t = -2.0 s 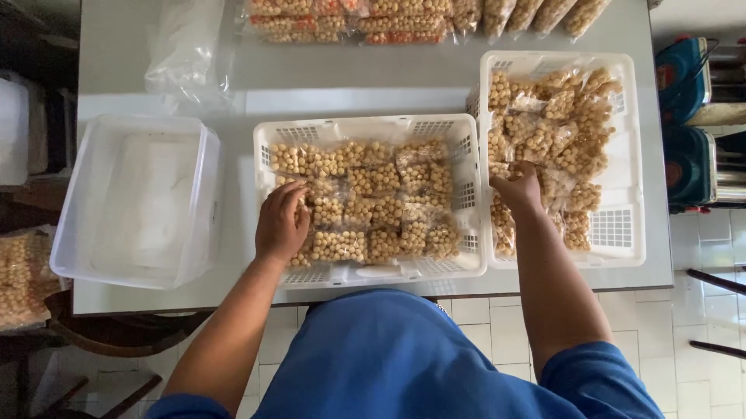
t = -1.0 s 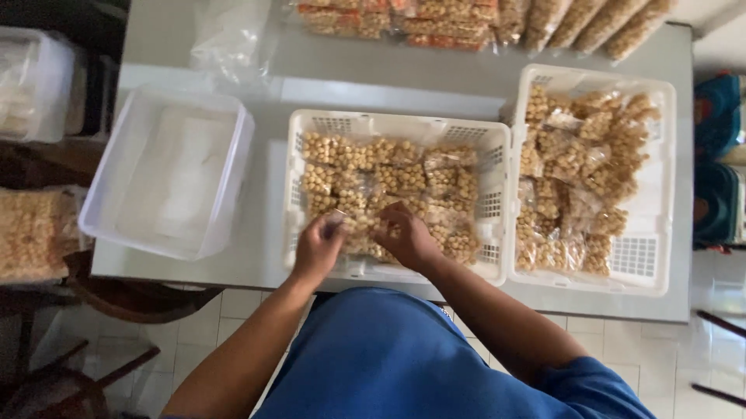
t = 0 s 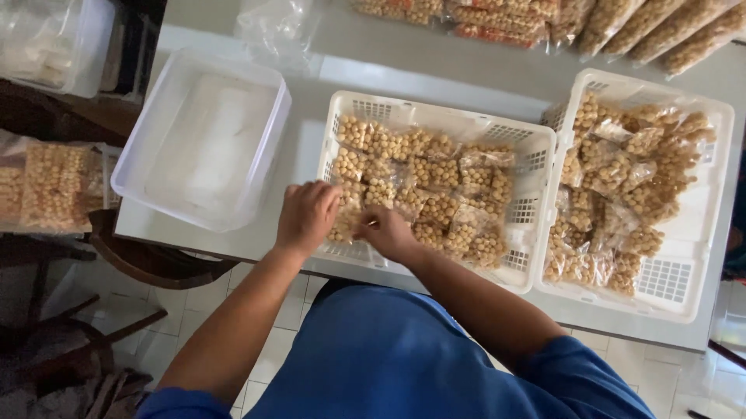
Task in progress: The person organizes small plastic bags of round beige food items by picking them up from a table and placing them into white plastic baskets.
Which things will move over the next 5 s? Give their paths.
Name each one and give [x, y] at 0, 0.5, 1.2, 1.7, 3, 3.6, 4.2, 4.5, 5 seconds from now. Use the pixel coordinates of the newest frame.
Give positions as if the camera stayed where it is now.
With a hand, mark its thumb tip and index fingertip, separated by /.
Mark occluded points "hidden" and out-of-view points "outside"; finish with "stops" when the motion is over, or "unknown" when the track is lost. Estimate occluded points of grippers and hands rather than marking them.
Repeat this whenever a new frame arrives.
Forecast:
small bag of beige balls: hidden hidden hidden hidden [432, 244] [392, 226] [391, 232] [339, 215] [381, 188]
small bag of beige balls: hidden hidden [568, 159] [574, 158] [456, 214] [405, 157] [406, 164] [373, 208] [388, 226]
left hand: [336, 200]/[340, 194] [356, 232]/[345, 237] [362, 224]/[355, 224] [362, 227]/[359, 225] [427, 241]/[424, 223] [378, 236]/[386, 216] [370, 236]/[378, 223] [332, 225]/[332, 206] [374, 198]/[377, 186]
right hand: [351, 229]/[356, 224] [431, 209]/[425, 198] [555, 162]/[578, 176] [568, 159]/[573, 169] [464, 218]/[452, 206] [403, 171]/[417, 175] [408, 183]/[411, 147] [379, 215]/[374, 195] [391, 226]/[394, 216]

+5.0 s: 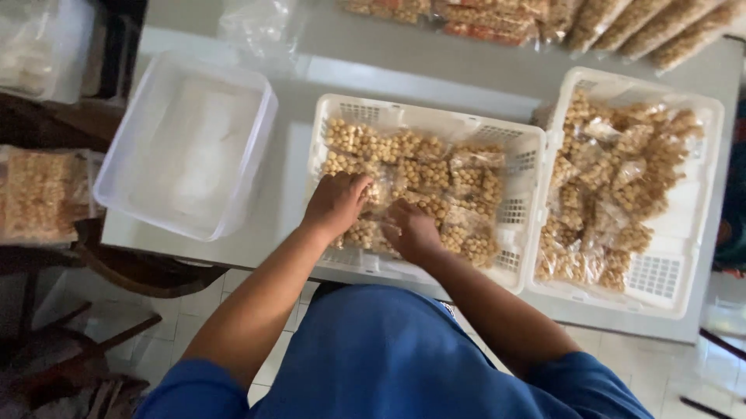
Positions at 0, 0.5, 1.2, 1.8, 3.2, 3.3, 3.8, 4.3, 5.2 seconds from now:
small bag of beige balls: hidden [563, 169] [570, 145] [368, 171] [356, 168] stops
small bag of beige balls: hidden hidden hidden hidden hidden hidden [580, 223] [444, 222] [420, 218]
small bag of beige balls: hidden hidden hidden hidden [537, 253] [537, 255] [584, 226] [457, 211] [452, 220]
left hand: [363, 200]/[366, 188] [361, 216]/[370, 206] [394, 210]/[400, 198] [362, 174]/[362, 158] [371, 231]/[368, 226] [370, 232]/[367, 226] [376, 225]/[381, 217] [444, 243]/[439, 217] [416, 231]/[408, 217]
right hand: [382, 228]/[385, 218] [552, 180]/[565, 172] [571, 152]/[567, 136] [476, 193]/[472, 178] [521, 272]/[530, 241] [522, 278]/[527, 245] [585, 239]/[591, 231] [465, 207]/[470, 201] [451, 227]/[453, 222]

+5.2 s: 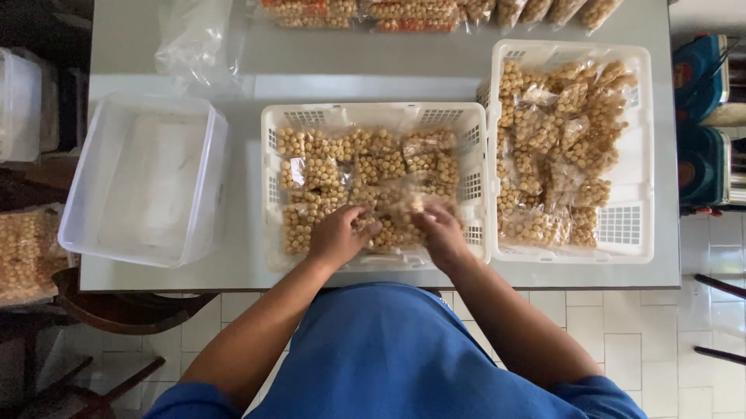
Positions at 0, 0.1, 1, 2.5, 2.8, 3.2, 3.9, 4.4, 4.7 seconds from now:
small bag of beige balls: [379, 209] [377, 208] [366, 208] [357, 197] [360, 198] [360, 198] hidden hidden hidden
small bag of beige balls: [413, 207] [404, 209] [424, 218] [419, 224] [419, 224] [419, 224] [419, 224] [419, 224] hidden
small bag of beige balls: hidden hidden hidden hidden hidden hidden [507, 225] [548, 200] [508, 193]
small bag of beige balls: hidden hidden hidden hidden hidden hidden hidden [547, 203] [505, 198]
small bag of beige balls: hidden hidden hidden hidden hidden hidden hidden [552, 199] [513, 192]
small bag of beige balls: hidden hidden hidden hidden hidden hidden hidden [549, 208] [508, 206]
left hand: [376, 223]/[368, 211] [386, 222]/[377, 211] [378, 203]/[371, 195] [349, 178]/[347, 168] [350, 181]/[347, 173] [356, 189]/[353, 181] [358, 190]/[356, 183] [395, 193]/[398, 189] [461, 197]/[462, 198]
right hand: [410, 213]/[412, 208] [391, 218]/[392, 213] [430, 222]/[428, 212] [523, 232]/[524, 213] [504, 230]/[515, 224] [500, 235]/[509, 220] [497, 236]/[501, 220] [560, 208]/[558, 193] [516, 202]/[507, 180]

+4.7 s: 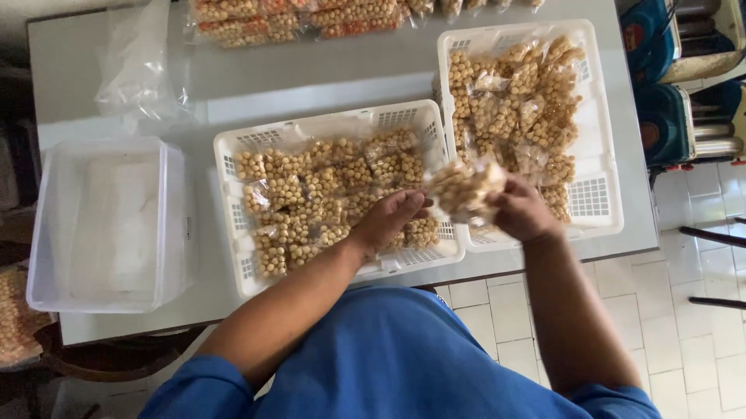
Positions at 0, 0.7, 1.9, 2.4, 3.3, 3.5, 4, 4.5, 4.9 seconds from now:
small bag of beige balls: [464, 191] [368, 205] [301, 173] [277, 177] [318, 150] stops
small bag of beige balls: [464, 194] [366, 212] [303, 192] [284, 213] [309, 198] [300, 188] [320, 177] [340, 156] [345, 156]
small bag of beige balls: [471, 187] [371, 207] [395, 186] [405, 191] [405, 196] [400, 196] [420, 209] [437, 224] [432, 215]
small bag of beige balls: [467, 203] [369, 221] [385, 214] [392, 216] [395, 219] [390, 218] [409, 228] [434, 244] [424, 235]
left hand: [421, 200]/[426, 199] [349, 190]/[369, 199] [313, 179]/[300, 178] [284, 190]/[301, 173] [300, 185]/[301, 178] [305, 193]/[296, 191] [331, 180]/[318, 183] [342, 169]/[339, 153] [399, 204]/[401, 192]
right hand: [474, 198]/[464, 176] [363, 215]/[365, 201] [398, 192]/[400, 195] [405, 198]/[407, 199] [407, 202]/[407, 201] [399, 202]/[399, 200] [421, 215]/[422, 216] [441, 227]/[439, 226] [436, 219]/[435, 217]

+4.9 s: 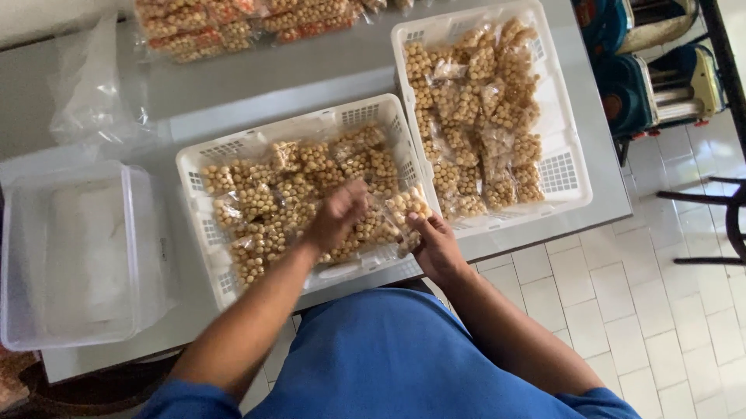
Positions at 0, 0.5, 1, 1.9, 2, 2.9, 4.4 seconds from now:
small bag of beige balls: [406, 208] [337, 200] [345, 177] [322, 222] [327, 219] [337, 201] [337, 202]
small bag of beige balls: [400, 229] [324, 236] [285, 247] [288, 243] [295, 242] [272, 261] [340, 236]
left hand: [370, 201]/[372, 189] [316, 227]/[330, 237] [270, 246]/[281, 251] [289, 240]/[280, 231] [306, 245]/[293, 235] [284, 259]/[271, 243] [339, 234]/[330, 234]
right hand: [410, 212]/[408, 210] [339, 212]/[347, 225] [371, 162]/[354, 164] [318, 210]/[316, 216] [324, 228]/[326, 222] [342, 217]/[332, 197] [432, 191]/[424, 181]

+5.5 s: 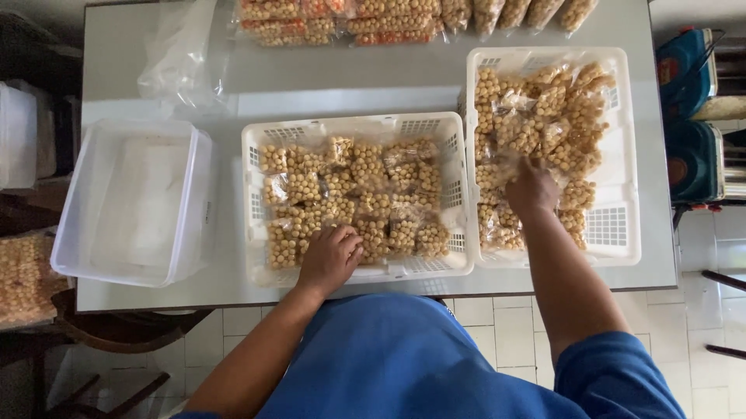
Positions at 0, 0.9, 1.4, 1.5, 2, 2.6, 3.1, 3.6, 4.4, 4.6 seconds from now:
small bag of beige balls: [515, 175] [390, 219] [354, 197] [361, 194] [398, 151] [390, 151] [390, 151] hidden hidden hidden
small bag of beige balls: [522, 172] [433, 203] [455, 198] [462, 200] [481, 222] [454, 206] [370, 187] [393, 161] [393, 150] [393, 150]
small bag of beige balls: [527, 175] [443, 206] [461, 203] [467, 205] [483, 228] [468, 211] [428, 234] [453, 240] [413, 228] [400, 224]
left hand: [363, 249]/[360, 243] [391, 230]/[393, 217] [349, 213]/[359, 202] [352, 207]/[365, 202] [396, 161]/[402, 157] [444, 209]/[436, 188] [362, 194]/[363, 202] [391, 177]/[394, 176] [409, 238]/[405, 226] [378, 236]/[375, 224]
right hand: [509, 182]/[518, 168] [439, 202]/[436, 194] [462, 196]/[460, 193] [467, 199]/[465, 193] [481, 221]/[479, 214] [461, 208]/[459, 201] [422, 227]/[422, 219] [450, 233]/[453, 226] [413, 217]/[414, 222] [411, 204]/[415, 214]

